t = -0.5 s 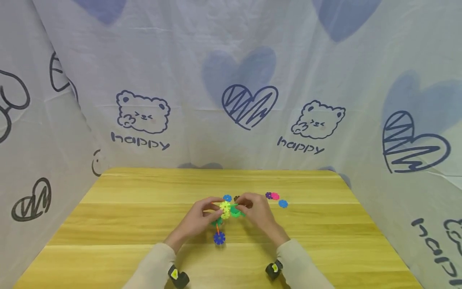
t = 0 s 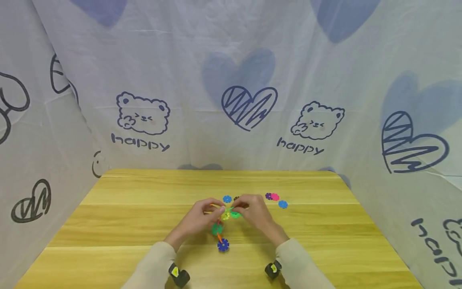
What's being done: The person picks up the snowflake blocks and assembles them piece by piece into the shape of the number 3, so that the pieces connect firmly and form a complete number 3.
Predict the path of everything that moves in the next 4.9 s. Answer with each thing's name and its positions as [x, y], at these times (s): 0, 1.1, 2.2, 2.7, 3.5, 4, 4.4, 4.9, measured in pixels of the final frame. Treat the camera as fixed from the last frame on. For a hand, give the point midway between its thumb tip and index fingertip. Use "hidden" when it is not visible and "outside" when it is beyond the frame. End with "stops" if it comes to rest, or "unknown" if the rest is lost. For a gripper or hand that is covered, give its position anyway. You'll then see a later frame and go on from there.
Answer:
teal snowflake block: hidden [246, 213] [230, 208] [229, 207] [227, 209] stops
right hand: [230, 205] [242, 210] [228, 200] [227, 200] [226, 202] [226, 200] [230, 200] [232, 206]

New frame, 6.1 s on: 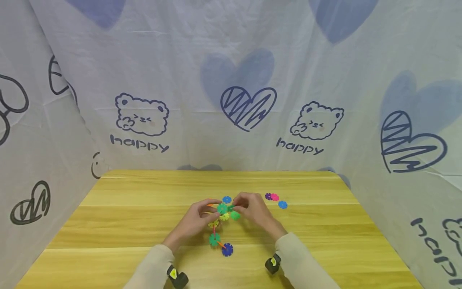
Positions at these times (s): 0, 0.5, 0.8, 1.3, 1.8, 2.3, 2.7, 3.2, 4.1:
multicolored snowflake block chain: [214, 232] [215, 234] [216, 234] [216, 235] [219, 240] [216, 242] stops
teal snowflake block: [222, 209] [223, 210] [223, 211] [224, 214] [221, 217] [219, 221] [217, 222] stops
teal snowflake block: [231, 208] [231, 209] [230, 209] [230, 211] [226, 213] [222, 214] hidden hidden hidden
right hand: [231, 204] [230, 205] [231, 205] [231, 207] [226, 209] [223, 210] [228, 205] [233, 207] [231, 212]

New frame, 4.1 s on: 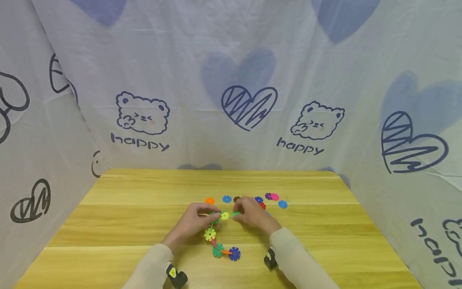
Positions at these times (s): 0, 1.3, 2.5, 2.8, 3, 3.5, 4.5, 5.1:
light green snowflake block: [236, 214] [234, 209] [231, 211] [230, 213] [230, 213] [230, 214] [229, 217] [226, 210]
right hand: [231, 211] [231, 202] [227, 203] [228, 205] [227, 206] [228, 207] [225, 209] [226, 203]

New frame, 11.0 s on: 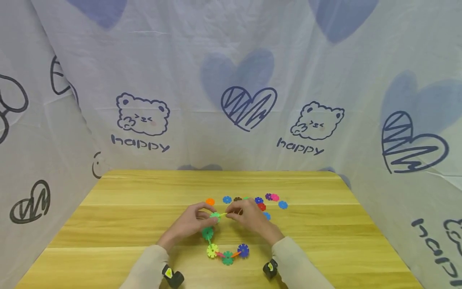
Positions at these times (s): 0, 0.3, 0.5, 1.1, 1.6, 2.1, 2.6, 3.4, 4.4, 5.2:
light blue snowflake block: [266, 216] [266, 216] [266, 216] [266, 216] [264, 216] [260, 212] [241, 211] [230, 216] [229, 220] [228, 219]
right hand: [224, 211] [224, 212] [229, 208] [254, 205] [258, 212] [253, 208] [236, 205] [228, 210] [225, 212] [224, 212]

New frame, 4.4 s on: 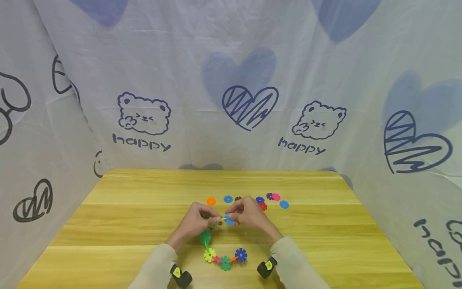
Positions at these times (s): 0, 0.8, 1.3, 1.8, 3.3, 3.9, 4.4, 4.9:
multicolored snowflake block chain: [210, 255] [210, 254] [206, 255] [205, 246] [197, 227] [200, 229] stops
teal snowflake block: [206, 238] [205, 237] [204, 237] [206, 230] [208, 215] [212, 222] stops
light green snowflake block: [214, 226] [213, 225] [213, 226] [216, 214] [224, 222] [226, 232] stops
yellow snowflake block: [223, 218] [222, 218] [223, 218] [225, 216] [226, 231] [228, 243] stops
light blue snowflake block: [230, 219] [229, 219] [228, 220] [231, 217] [229, 239] [229, 252] stops
red snowflake block: [263, 207] [263, 207] [263, 207] [263, 207] [261, 206] [260, 206] [243, 215] [237, 223]
left hand: [220, 216] [220, 215] [220, 215] [222, 209] [220, 217] [222, 225] [223, 229] [223, 229]
right hand: [226, 212] [225, 211] [225, 212] [229, 208] [257, 202] [256, 205] [241, 212] [234, 221]

